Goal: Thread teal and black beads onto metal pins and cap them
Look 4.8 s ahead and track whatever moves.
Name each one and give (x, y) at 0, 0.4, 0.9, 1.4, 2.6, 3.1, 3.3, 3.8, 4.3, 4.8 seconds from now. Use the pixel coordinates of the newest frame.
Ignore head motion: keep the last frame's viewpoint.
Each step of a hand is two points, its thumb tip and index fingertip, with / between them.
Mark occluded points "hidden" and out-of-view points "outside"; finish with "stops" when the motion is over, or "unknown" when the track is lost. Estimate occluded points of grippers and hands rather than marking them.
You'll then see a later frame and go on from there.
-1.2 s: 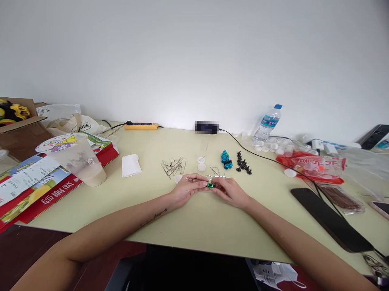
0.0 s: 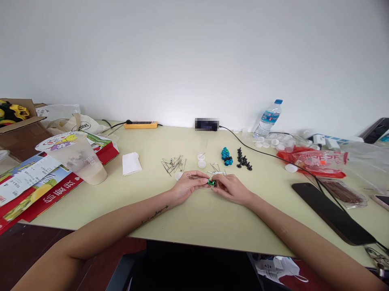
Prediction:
metal pin with green and black beads: (211, 183) (212, 184) (212, 182) (212, 177) (208, 189) (213, 187) (211, 184) (226, 162) (212, 164) (202, 169)
clear plastic tube: (202, 150) (202, 150) (202, 150) (202, 150) (202, 150) (202, 150) (203, 150) (199, 163) (197, 165) (198, 169)
left hand: (208, 181)/(209, 178) (209, 183)/(209, 179) (208, 183)/(209, 179) (204, 175)/(199, 166) (209, 187)/(220, 188) (203, 155)/(202, 145) (209, 150)/(207, 142) (207, 167)/(206, 156) (204, 172)/(205, 160) (205, 174)/(205, 163)
right hand: (214, 187)/(212, 183) (213, 188)/(213, 185) (212, 186)/(214, 187) (214, 182)/(214, 181) (221, 176)/(215, 175) (221, 174)/(218, 177) (225, 173)/(214, 173) (249, 155)/(243, 153) (236, 164)/(231, 160) (227, 175)/(221, 168)

